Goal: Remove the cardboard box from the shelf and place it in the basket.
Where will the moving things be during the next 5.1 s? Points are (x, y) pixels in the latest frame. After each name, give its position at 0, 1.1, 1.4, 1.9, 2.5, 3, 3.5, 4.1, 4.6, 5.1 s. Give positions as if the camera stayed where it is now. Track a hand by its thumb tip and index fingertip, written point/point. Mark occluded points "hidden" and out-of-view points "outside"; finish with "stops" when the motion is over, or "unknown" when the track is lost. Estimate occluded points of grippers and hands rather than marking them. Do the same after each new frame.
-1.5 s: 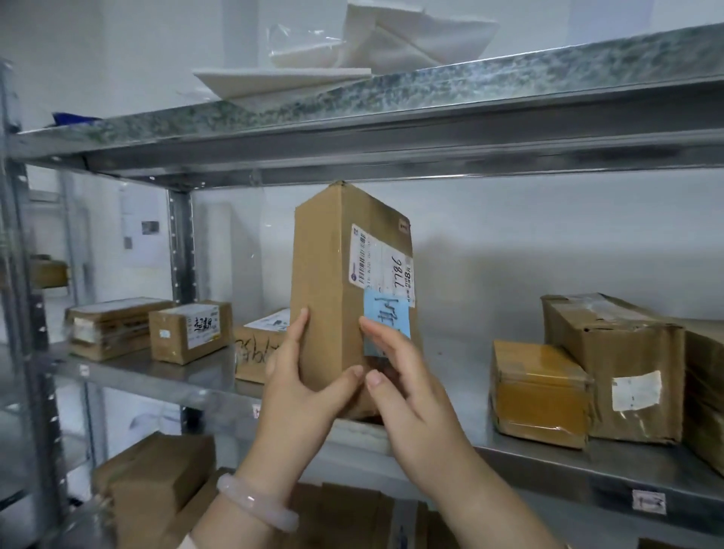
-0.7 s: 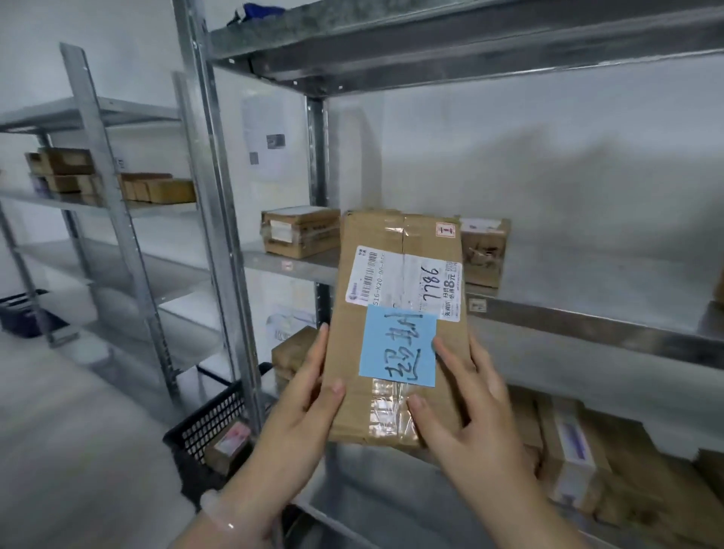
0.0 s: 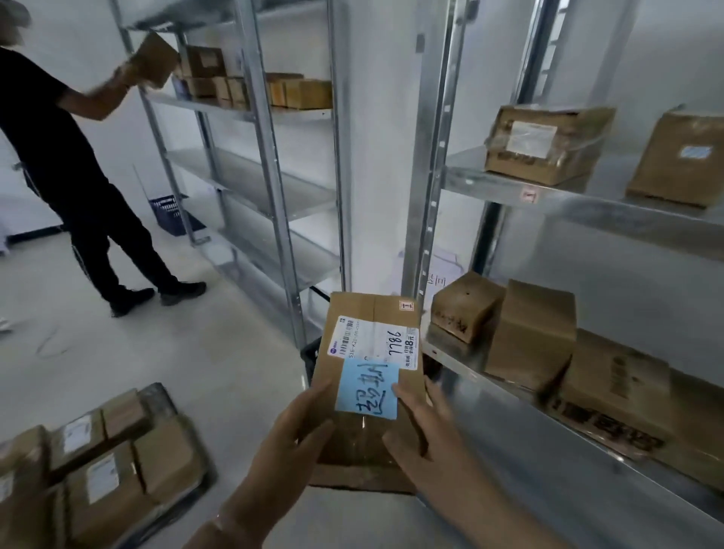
cardboard box with blue note and 7786 label: (369, 391) (358, 331) (371, 347) (370, 379) (380, 372) (380, 372) hidden hidden hidden hidden
left hand: (328, 426)/(338, 389) (345, 345)/(351, 335) (360, 368)/(367, 356) (360, 388)/(367, 380) (362, 356)/(376, 339) (564, 456)/(605, 402) outside unknown
right hand: (381, 431)/(390, 380) (357, 335)/(372, 322) (362, 344)/(377, 336) (358, 359)/(377, 347) (360, 370)/(388, 356) (572, 493)/(683, 482) unknown

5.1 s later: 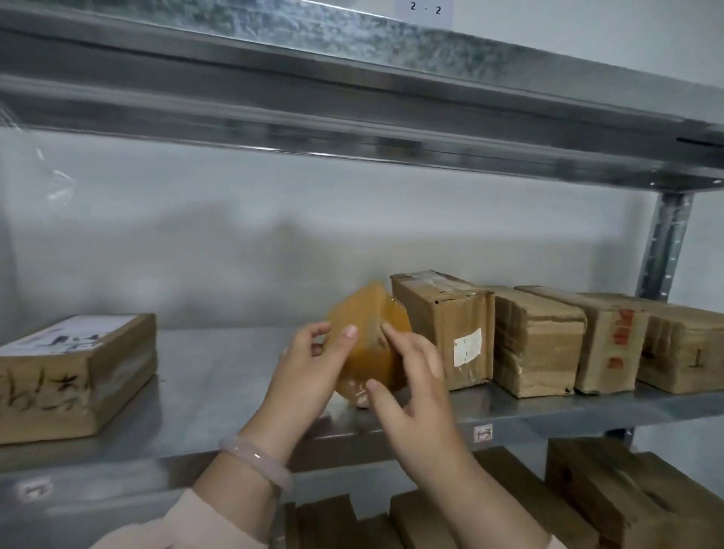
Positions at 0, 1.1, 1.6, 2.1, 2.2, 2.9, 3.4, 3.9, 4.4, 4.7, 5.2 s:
small orange box: (364, 340) (287, 357) (279, 356) stops
cardboard box with pink note: (446, 326) (446, 326) (437, 325) (416, 317) (415, 309) (437, 301) (452, 327) outside hidden hidden hidden
left hand: (354, 325)/(337, 322) (284, 330)/(277, 323) (444, 311)/(422, 277) (416, 271)/(398, 295) (425, 275)/(387, 287) (392, 320)/(390, 290) (452, 373)/(404, 300) outside unknown
right hand: (367, 380)/(382, 323) (368, 332)/(366, 294) (453, 313)/(471, 275) (452, 317)/(454, 280) (442, 336)/(432, 294) (499, 305)/(517, 276) (536, 362)/(552, 298) outside unknown

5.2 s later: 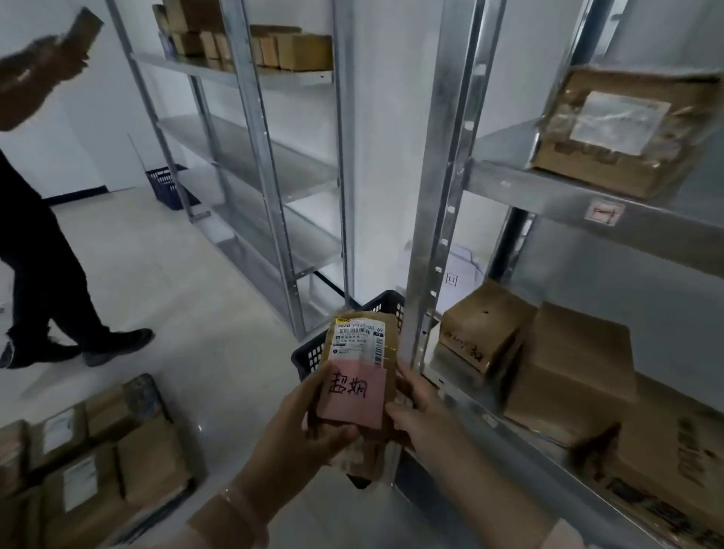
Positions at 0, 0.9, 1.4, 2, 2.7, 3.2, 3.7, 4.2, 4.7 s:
cardboard box with pink note: (358, 385) (359, 309) (386, 322) (384, 326) (384, 326) hidden hidden hidden hidden
left hand: (355, 432)/(334, 367) (350, 309)/(353, 293) (369, 320)/(375, 312) (360, 317)/(366, 307) (438, 448)/(474, 394) unknown
right hand: (381, 402)/(390, 354) (366, 313)/(379, 299) (380, 325)/(394, 316) (360, 322)/(383, 307) (430, 485)/(496, 449) unknown

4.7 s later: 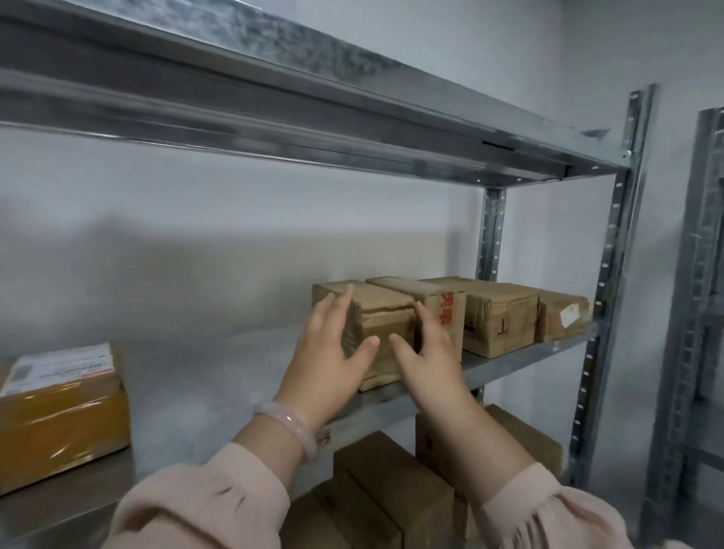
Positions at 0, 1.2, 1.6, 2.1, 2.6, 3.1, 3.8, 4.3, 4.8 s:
worn taped cardboard box with white label: (368, 331) (301, 315) (295, 324) (279, 346) stops
red-printed cardboard box with blue note: (439, 314) (439, 314) (439, 314) (439, 314) (439, 314) (433, 306) (430, 291) (471, 286) (379, 510)
left hand: (376, 335)/(352, 282) (254, 342)/(261, 327) (300, 323)/(264, 294) (283, 329)/(230, 277) (421, 340)/(404, 287) (426, 283)/(398, 274) (403, 310)/(408, 303) (486, 318)/(421, 291) outside
right hand: (390, 331)/(413, 295) (346, 327)/(358, 288) (325, 316)/(337, 283) (344, 320)/(348, 282) (449, 316)/(475, 287) (447, 324)/(449, 287) (471, 294)/(469, 270) (497, 338)/(492, 283) outside/(461, 512)

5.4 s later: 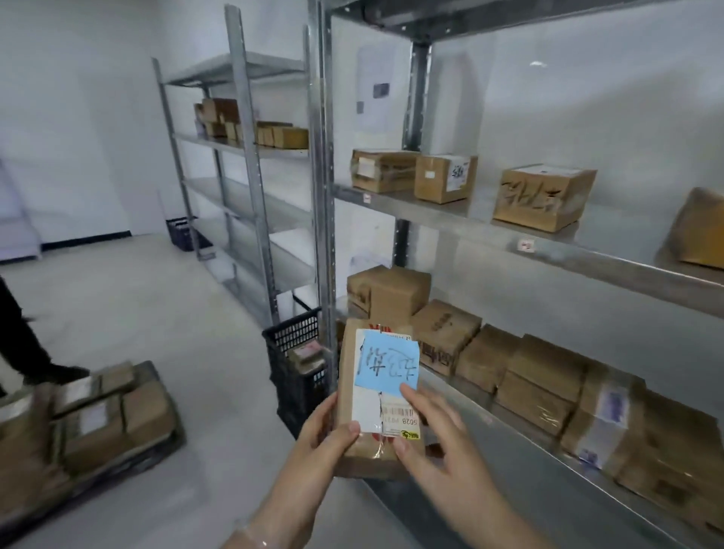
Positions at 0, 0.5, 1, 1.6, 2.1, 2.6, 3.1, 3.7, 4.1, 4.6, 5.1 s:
red-printed cardboard box with blue note: (379, 396) (284, 314) (260, 285) (287, 296) (305, 317) (302, 315) (294, 314) (263, 256) hidden hidden hidden
left hand: (358, 423)/(346, 393) (269, 324)/(265, 319) (250, 294)/(252, 291) (280, 299)/(279, 302) (297, 321)/(297, 323) (294, 324)/(294, 322) (293, 323)/(296, 319) (289, 271)/(306, 263) (314, 264)/(339, 246) (418, 336)/(479, 298) outside
right hand: (394, 440)/(401, 387) (292, 326)/(297, 303) (264, 298)/(274, 284) (287, 299)/(298, 292) (299, 315)/(306, 308) (297, 324)/(304, 319) (293, 320)/(308, 315) (286, 280)/(308, 273) (295, 280)/(329, 270) (377, 354)/(454, 342) unknown

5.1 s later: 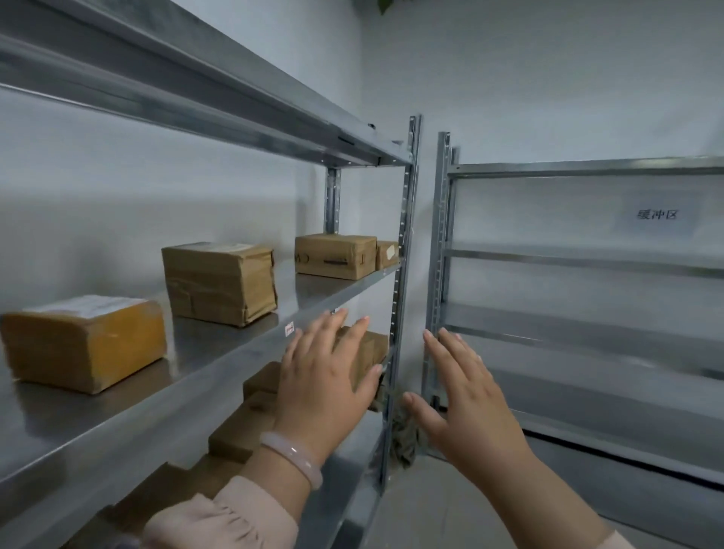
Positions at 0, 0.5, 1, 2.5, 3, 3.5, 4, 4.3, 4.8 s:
cardboard box with black CWST lettering: (335, 256) (335, 256) (335, 256) (357, 224) (337, 235) (340, 258) stops
flat cardboard box with small white sticker: (387, 254) (387, 254) (387, 254) (387, 254) (387, 254) (387, 254) (384, 249) (382, 240) (394, 225)
left hand: (376, 364)/(362, 316) (393, 290)/(380, 261) (380, 252)/(362, 236) (390, 225)/(346, 220) (348, 234)/(340, 233) (342, 235)/(329, 236) (394, 239)/(379, 226) (384, 241)/(370, 234) (389, 241)/(385, 229)
right hand: (406, 392)/(428, 326) (419, 305)/(430, 270) (397, 256)/(399, 234) (384, 235)/(377, 216) (366, 232)/(352, 232) (358, 242)/(348, 230) (386, 238)/(389, 233) (395, 242)/(394, 236) (421, 230)/(410, 223)

